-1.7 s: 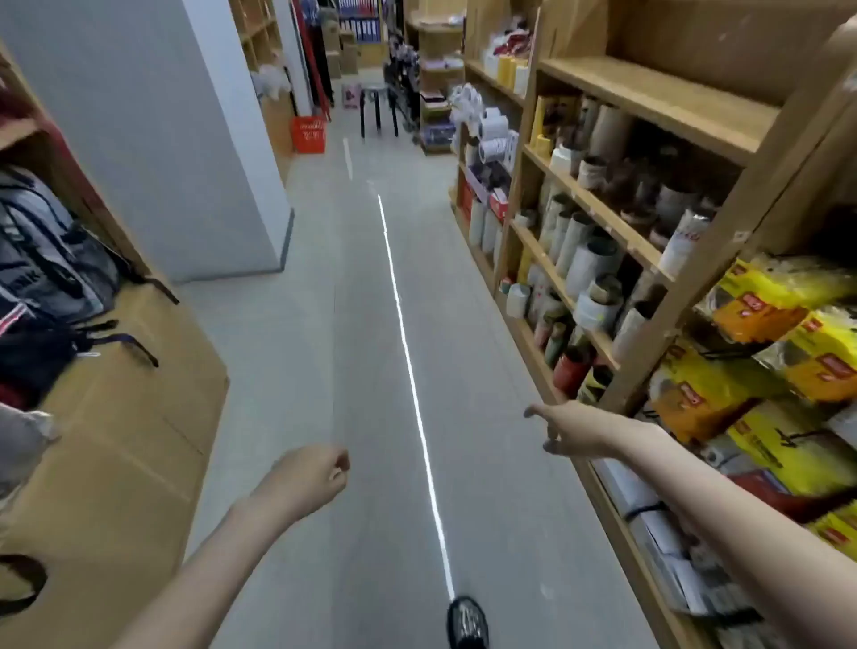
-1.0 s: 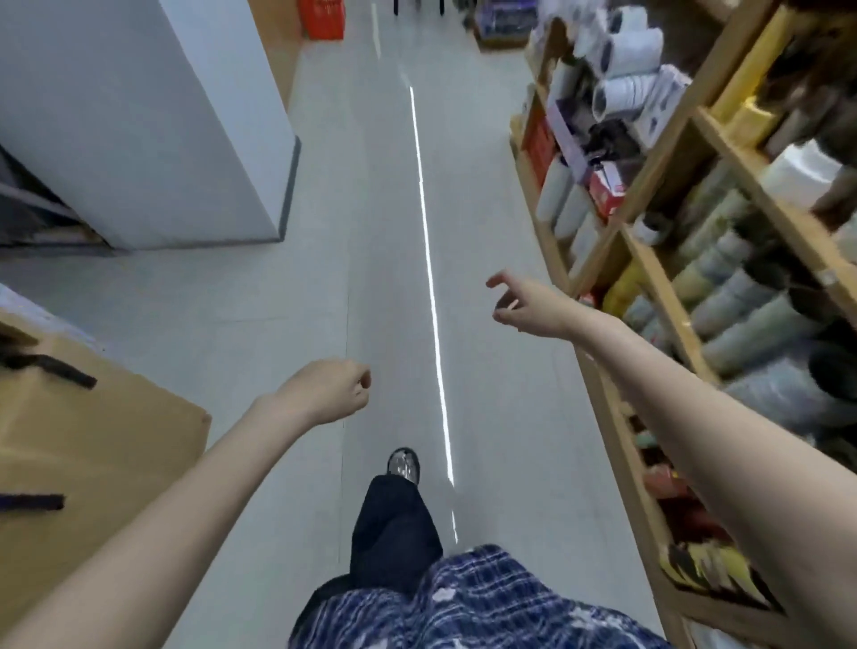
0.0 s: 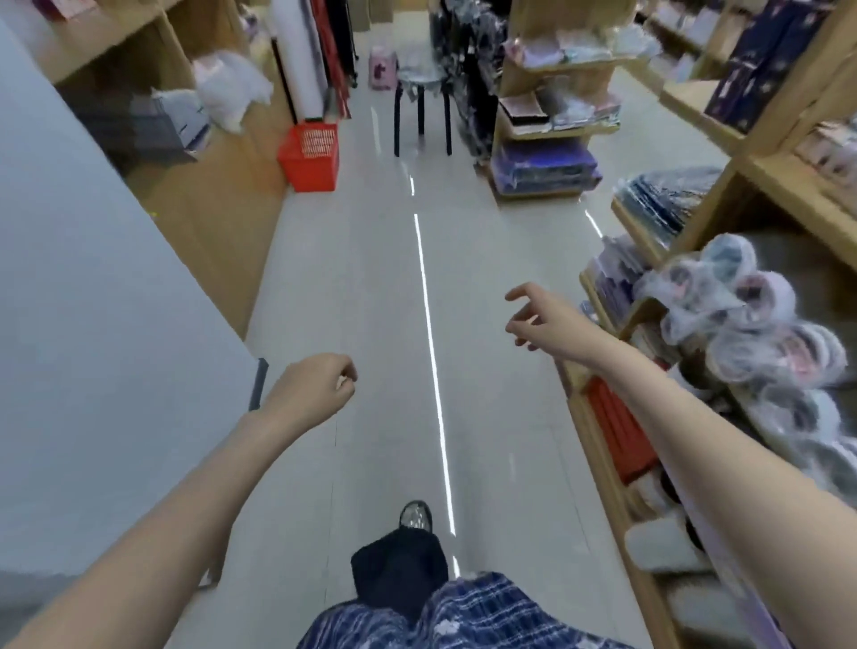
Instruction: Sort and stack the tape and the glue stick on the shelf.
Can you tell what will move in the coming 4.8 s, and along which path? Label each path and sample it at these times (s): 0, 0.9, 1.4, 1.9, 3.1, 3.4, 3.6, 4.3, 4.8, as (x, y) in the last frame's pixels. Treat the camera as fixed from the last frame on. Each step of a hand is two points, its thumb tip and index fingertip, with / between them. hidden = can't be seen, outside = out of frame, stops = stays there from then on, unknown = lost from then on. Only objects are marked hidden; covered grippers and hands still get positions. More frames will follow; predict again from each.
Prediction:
left hand: (345, 378)/(352, 376) (395, 54)/(398, 60) outside outside outside outside outside outside outside
right hand: (509, 325)/(503, 302) (468, 45)/(466, 41) outside outside outside outside outside outside outside

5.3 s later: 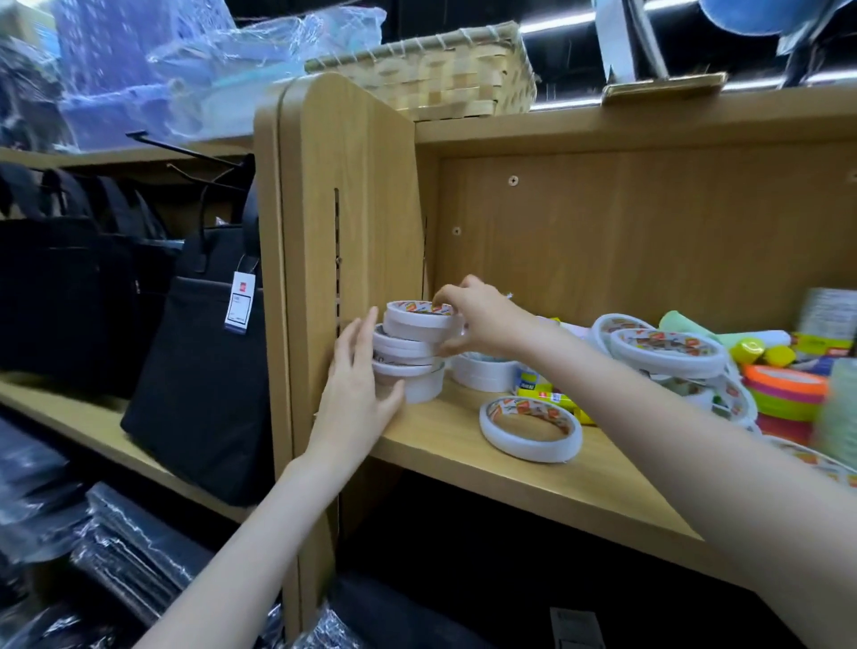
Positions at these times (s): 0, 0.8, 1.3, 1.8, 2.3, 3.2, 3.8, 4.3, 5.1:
white tape roll: (530, 428) (495, 326) (415, 297) stops
yellow and white glue sticks: (452, 327) (452, 327) (452, 327) (501, 303) (576, 267) (757, 389) outside outside outside
yellow glue stick: hidden (551, 394) (551, 394) (551, 394) (551, 394) (593, 405) (765, 355) outside hidden
left hand: (404, 377)/(371, 301) (429, 369)/(406, 296) (437, 367)/(413, 284) (432, 365)/(410, 288) (456, 366)/(442, 300) (572, 397)/(578, 383) (705, 354)/(710, 326) outside outside
right hand: (436, 347)/(432, 299) (520, 351)/(518, 349) (464, 285)/(454, 275) (450, 317)/(447, 302) (580, 246)/(579, 241) (759, 364)/(771, 353) outside outside outside

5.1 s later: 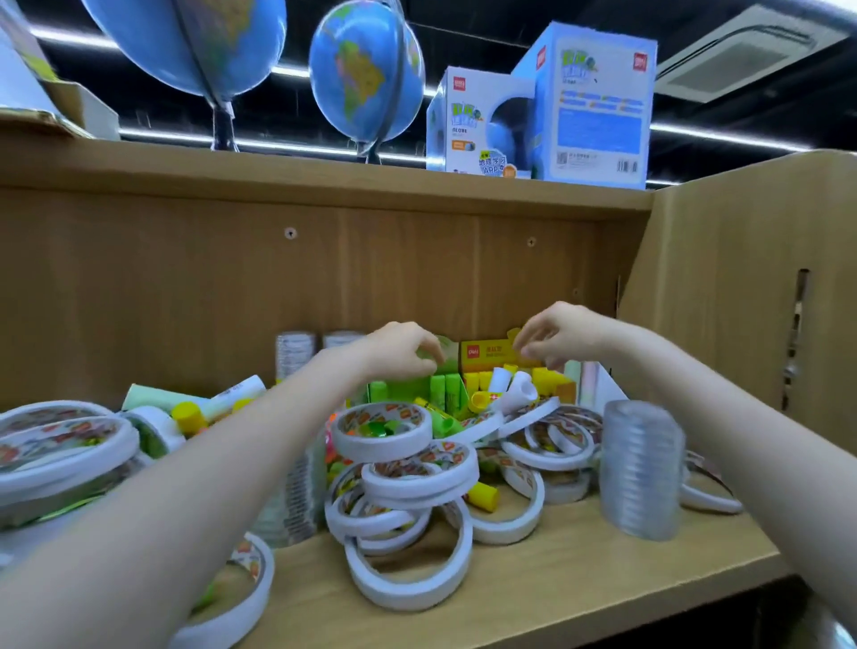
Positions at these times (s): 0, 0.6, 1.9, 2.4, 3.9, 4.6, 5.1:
bunch of white tape rolls: (382, 431) (391, 426) (403, 514) (394, 496) outside outside outside
bunch of white tape rolls: (419, 475) (419, 463) (495, 459) (525, 451) outside outside outside
left hand: (433, 359)/(446, 359) (372, 441)/(372, 434) (397, 561)/(360, 554) (375, 527)/(386, 514) outside outside outside
right hand: (520, 349)/(514, 351) (444, 475)/(426, 448) (510, 516)/(510, 515) (541, 462)/(524, 451) outside outside outside

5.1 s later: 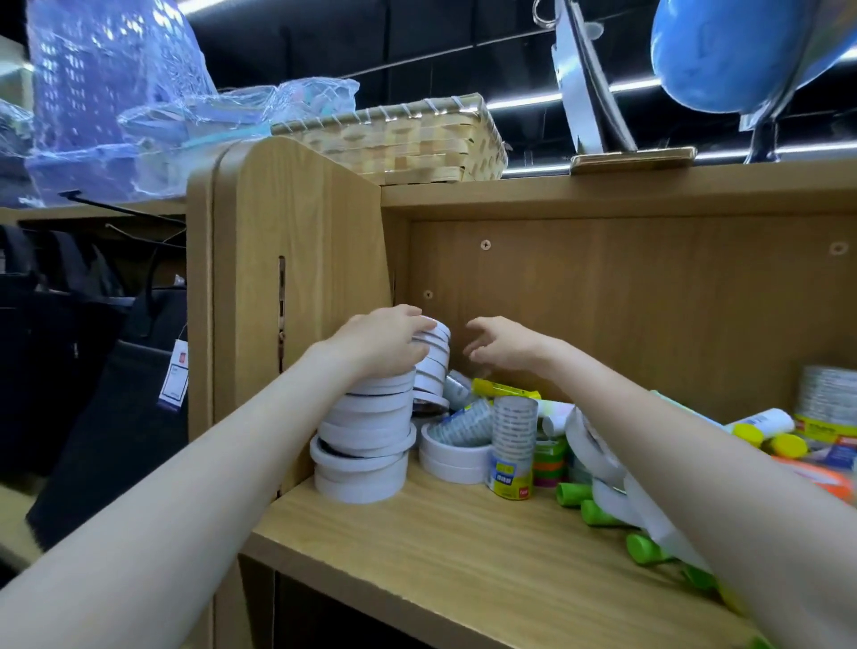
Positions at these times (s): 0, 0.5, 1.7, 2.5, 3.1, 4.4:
tall pack of clear tape: (457, 389) (459, 385) (545, 471) (541, 466) (561, 463) (561, 463)
small pack of clear tape: (465, 424) (465, 424) (477, 419) (478, 421) (433, 470) (434, 470)
left hand: (425, 340)/(437, 312) (415, 344)/(433, 314) (474, 414)/(494, 382) (490, 420)/(483, 396) (457, 459)/(443, 438) (462, 365)/(464, 336)
right hand: (472, 360)/(460, 331) (454, 398)/(471, 383) (546, 432)/(566, 417) (536, 436)/(514, 397) (526, 369)/(516, 368) (492, 444)/(458, 439)

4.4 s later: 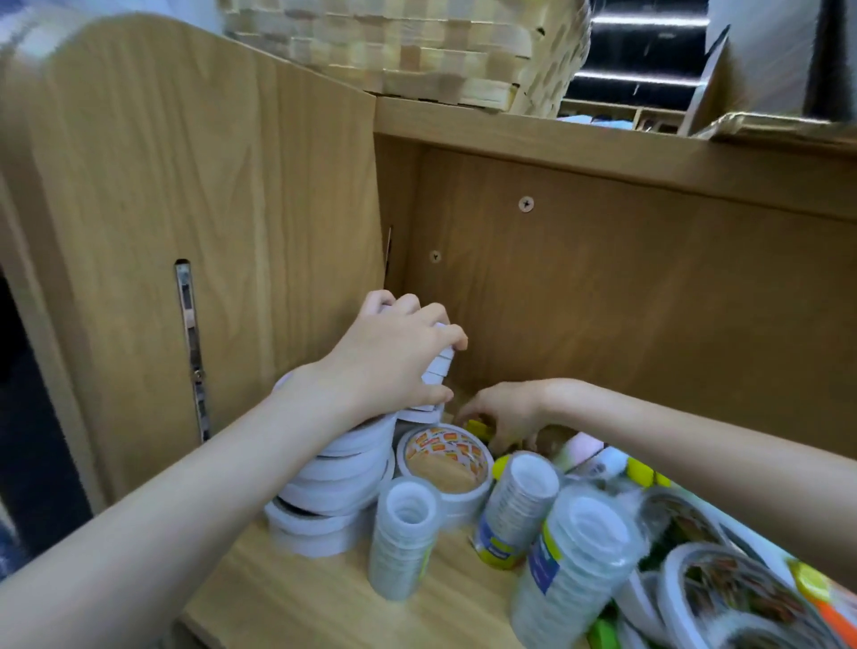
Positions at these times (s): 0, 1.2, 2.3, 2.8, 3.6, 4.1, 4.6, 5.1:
bunch of white tape rolls: (431, 351) (432, 355) (409, 330) stops
pair of yellow glue sticks: (482, 431) (480, 388) (719, 387) outside outside outside stops
bunch of white tape rolls: (743, 602) (743, 602) (743, 602) (743, 602) (743, 602) (743, 602) outside (775, 626)
left hand: (465, 381)/(473, 334) (439, 377)/(452, 360) (569, 414)/(581, 395) outside outside outside outside outside
right hand: (486, 457)/(449, 435) (478, 412)/(476, 406) (736, 418)/(705, 390) outside outside outside outside outside

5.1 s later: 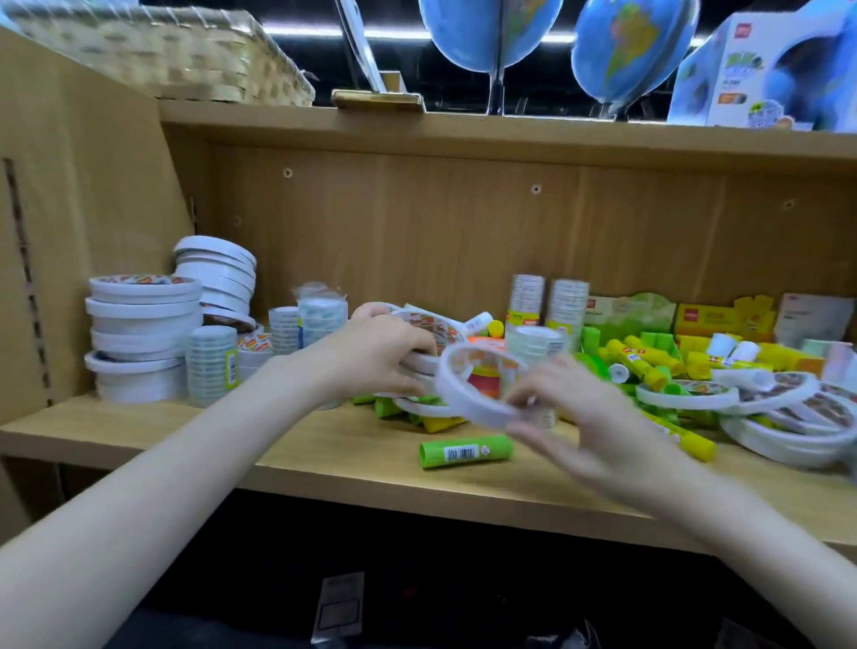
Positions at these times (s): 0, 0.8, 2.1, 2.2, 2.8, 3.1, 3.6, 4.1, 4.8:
white tape roll: (482, 384) (490, 412) (355, 418) (358, 423) (248, 369) (229, 372) stops
bunch of white tape rolls: (426, 337) (430, 324) (221, 397) (236, 415) stops
green glue stick: (466, 451) (466, 451) hidden hidden (479, 427) (481, 422) (459, 422) (507, 439) (604, 412)
green glue stick: hidden hidden hidden hidden hidden hidden hidden (442, 417) (519, 434)
yellow glue stick: (443, 422) (443, 422) (443, 422) (443, 422) (443, 422) (443, 422) (429, 414) (477, 428) (587, 405)
thin white tape roll: (428, 405) (428, 405) (428, 405) (428, 405) (428, 405) (428, 405) (427, 364) (425, 366) (414, 393)
left hand: (427, 378)/(413, 363) (422, 369)/(412, 355) (317, 473)/(331, 431) (328, 457)/(335, 439) (216, 390)/(233, 372) (387, 409)/(400, 383) (406, 373)/(405, 368) (399, 374)/(403, 365) (518, 446)/(516, 436)
right hand: (501, 415)/(504, 407) (488, 457)/(501, 452) (387, 431)/(377, 418) (394, 433)/(383, 408) (470, 438)/(461, 413) (474, 431)/(463, 401) (454, 426)/(417, 380) (475, 453)/(461, 410) (604, 427)/(600, 382)

